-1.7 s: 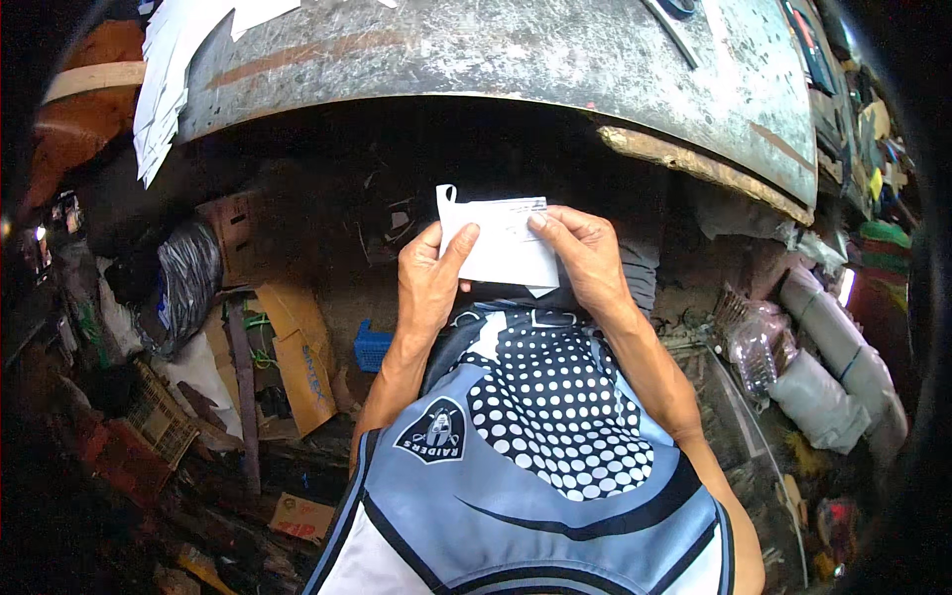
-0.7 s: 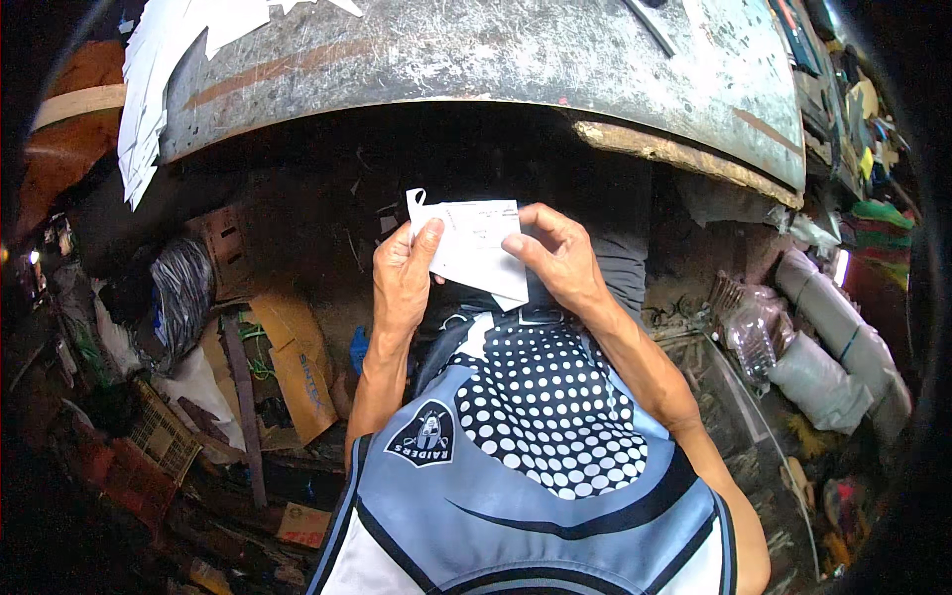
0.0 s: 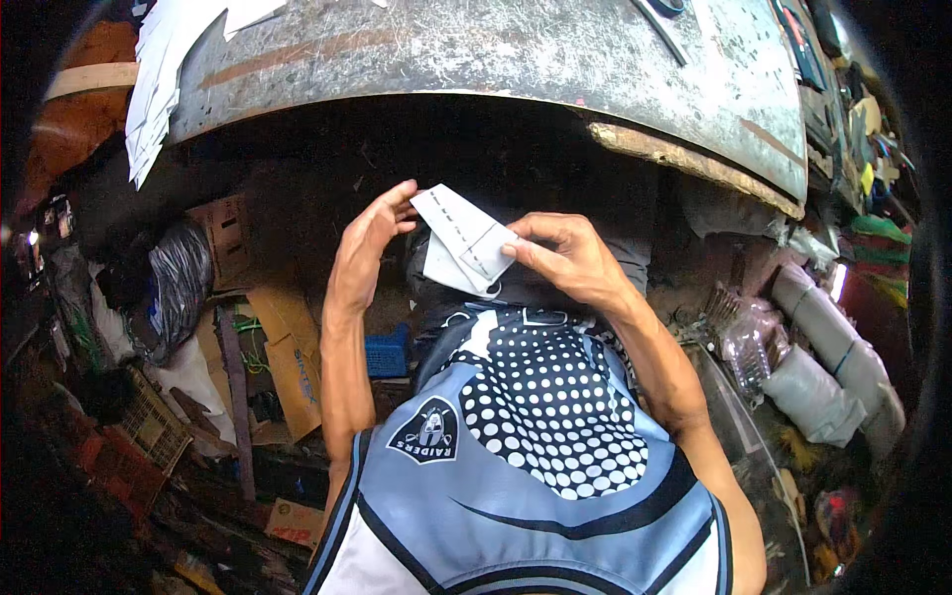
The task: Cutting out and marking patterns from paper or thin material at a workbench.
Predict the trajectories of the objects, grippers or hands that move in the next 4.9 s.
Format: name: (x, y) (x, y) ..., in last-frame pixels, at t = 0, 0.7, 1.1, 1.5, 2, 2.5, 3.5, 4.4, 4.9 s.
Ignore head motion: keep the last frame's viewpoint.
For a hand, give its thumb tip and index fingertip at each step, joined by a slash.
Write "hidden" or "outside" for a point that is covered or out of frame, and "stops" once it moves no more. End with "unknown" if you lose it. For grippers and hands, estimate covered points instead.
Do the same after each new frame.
white paper pattern piece with markings: (464, 241) (456, 218) (456, 218) (456, 217) (455, 235) (459, 230) (465, 227) (473, 226) (477, 238)
left hand: (409, 220)/(418, 188) (474, 234)/(477, 219) (475, 231)/(475, 217) (480, 230)/(478, 216) (468, 222)/(467, 214) (449, 209)/(451, 203) (481, 230)/(478, 209) (492, 227)/(484, 204) (449, 217)/(434, 189)
right hand: (509, 253)/(503, 244) (503, 239)/(500, 240) (510, 227)/(503, 231) (498, 204)/(494, 196) (495, 211)/(495, 209) (494, 225)/(488, 221) (500, 218)/(489, 227) (508, 207)/(507, 228) (502, 214)/(510, 234)

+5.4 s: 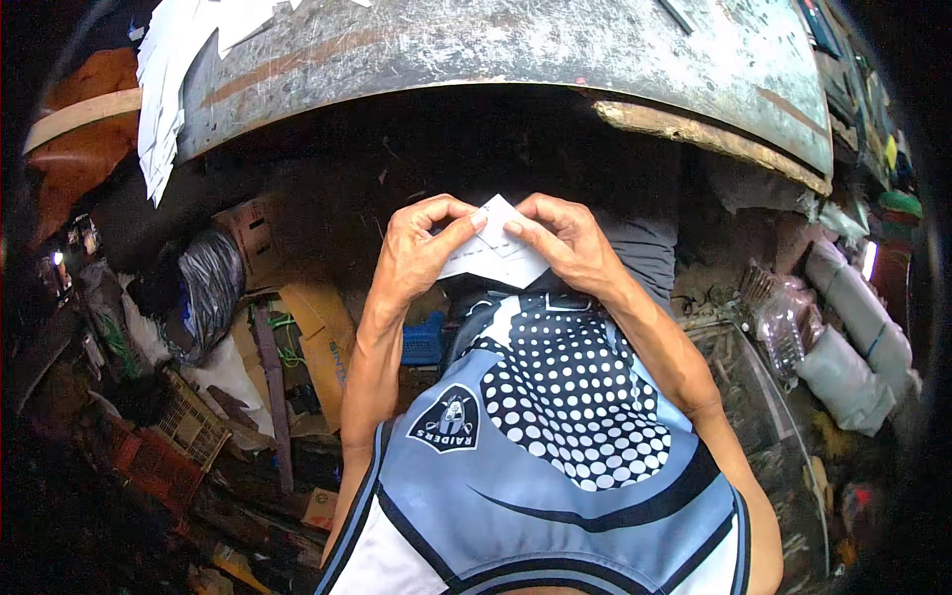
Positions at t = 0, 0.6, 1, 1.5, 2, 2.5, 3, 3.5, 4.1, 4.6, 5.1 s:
white paper pattern piece with markings: (494, 248) (487, 260) (487, 270) (495, 254) (471, 221) outside outside outside outside outside outside
silver craft knife: (674, 13) (674, 13) (674, 13) (674, 13) (674, 13) (674, 13) (674, 13) (674, 13) outside outside outside
left hand: (482, 226)/(483, 227) (451, 204)/(463, 208) (421, 177)/(443, 192) (482, 227)/(479, 238) (422, 197)/(420, 193) outside (500, 49)/(486, 25) (469, 28)/(462, 5) (449, 60)/(410, 12) (386, 77)/(372, 43) (348, 29)/(344, 5)
right hand: (508, 226)/(511, 231) (508, 233)/(509, 238) (505, 242)/(509, 250) (553, 244)/(555, 257) (572, 230)/(584, 198) outside outside outside (658, 6)/outside outside (594, 5)/outside

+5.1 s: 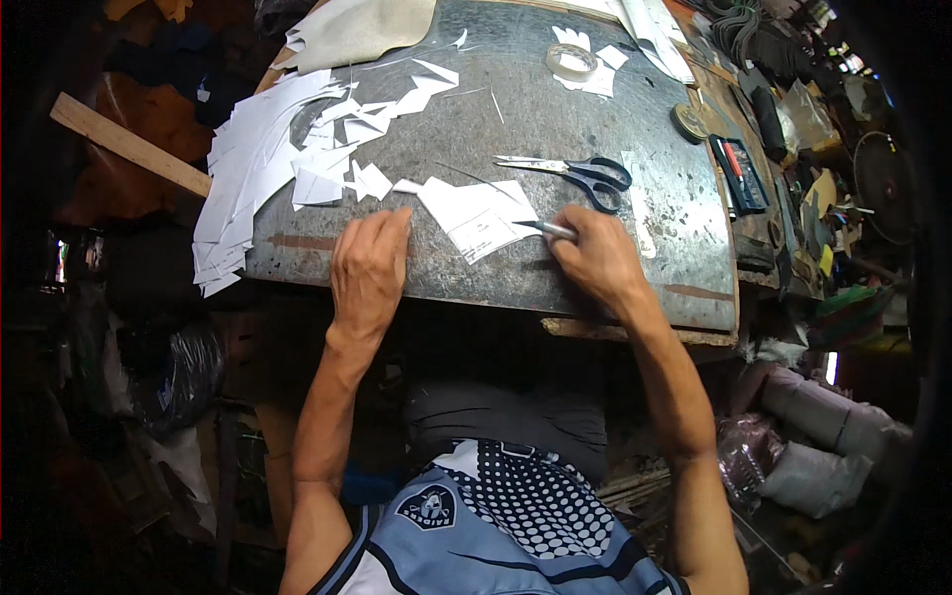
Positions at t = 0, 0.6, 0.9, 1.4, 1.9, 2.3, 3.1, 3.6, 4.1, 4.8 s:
white paper pattern piece with markings: (476, 214) (510, 224) (502, 224) (502, 227) (508, 227) (506, 228) (501, 228) stops
silver craft knife: (555, 229) (617, 248) (617, 236) (592, 214) (572, 225) (554, 231) (547, 224) (544, 223) stops
left hand: (404, 231)/(406, 212) (486, 217)/(499, 206) (470, 216)/(492, 200) (477, 227)/(493, 206) (490, 239)/(499, 203) (486, 232)/(499, 201) (486, 227)/(499, 199) (486, 226)/(499, 199) (485, 222)/(499, 199) (485, 216)/(501, 199)
right hand: (562, 237)/(558, 230) (615, 273)/(619, 242) (628, 248)/(619, 226) (589, 228)/(587, 201) (556, 222)/(562, 218) (536, 233)/(537, 217) (524, 226)/(524, 217) stops

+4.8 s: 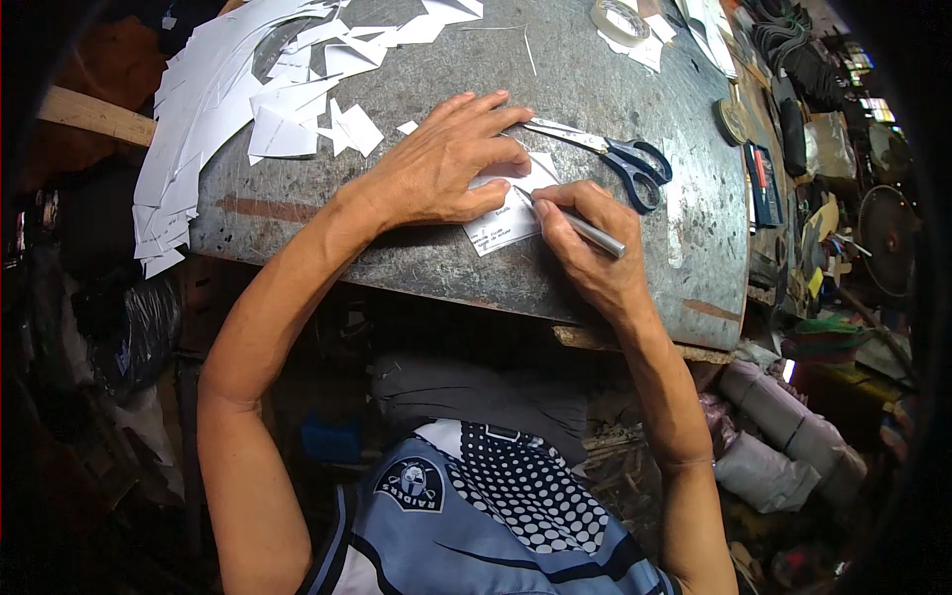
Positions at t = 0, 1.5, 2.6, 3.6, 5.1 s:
white paper pattern piece with markings: (509, 205) (513, 203) (515, 203) (530, 217) (530, 217)
silver craft knife: (576, 225) (588, 246) (603, 275) (591, 240) (589, 276)
left hand: (494, 185)/(516, 166) (490, 183)/(511, 165) (489, 184)/(510, 165) (400, 264)/(398, 235) (438, 271)/(434, 243)
right hand: (544, 212)/(542, 203) (557, 232)/(557, 221) (576, 261)/(575, 248) (577, 237)/(578, 204) (587, 258)/(587, 244)

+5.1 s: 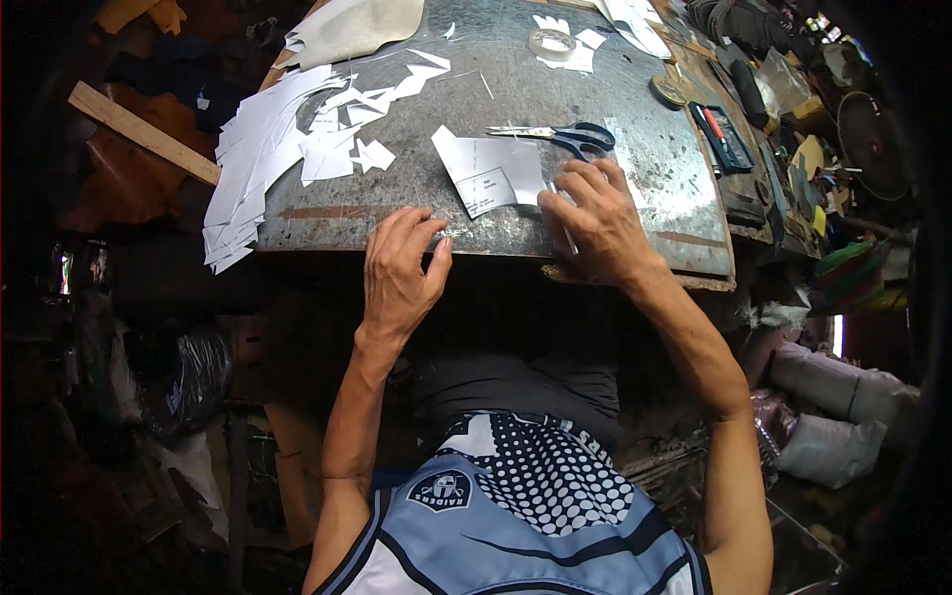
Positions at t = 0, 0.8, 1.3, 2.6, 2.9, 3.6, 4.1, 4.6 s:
white paper pattern piece with markings: (491, 170) (463, 151) (517, 217) hidden (499, 190) stops
silver craft knife: (562, 226) (570, 197) (633, 201) (565, 177) (543, 187) (536, 166) stops
left hand: (445, 240)/(439, 221) (422, 162)/(392, 114) (485, 188)/(486, 141) unknown
right hand: (559, 214)/(551, 199) (561, 188)/(556, 167) (613, 189)/(614, 160) (535, 175)/(530, 172) (518, 186)/(514, 178) (511, 163)/(508, 160) (512, 164)/(509, 160) (509, 171)/(508, 169)

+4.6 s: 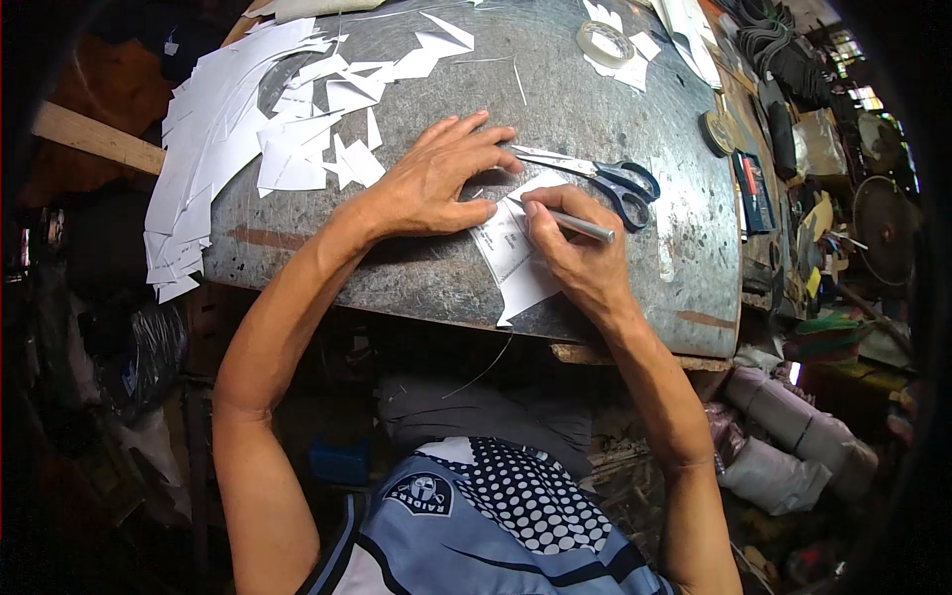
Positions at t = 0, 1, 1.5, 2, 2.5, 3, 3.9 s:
left hand: (485, 209)/(511, 167) (485, 209)/(507, 179) stops

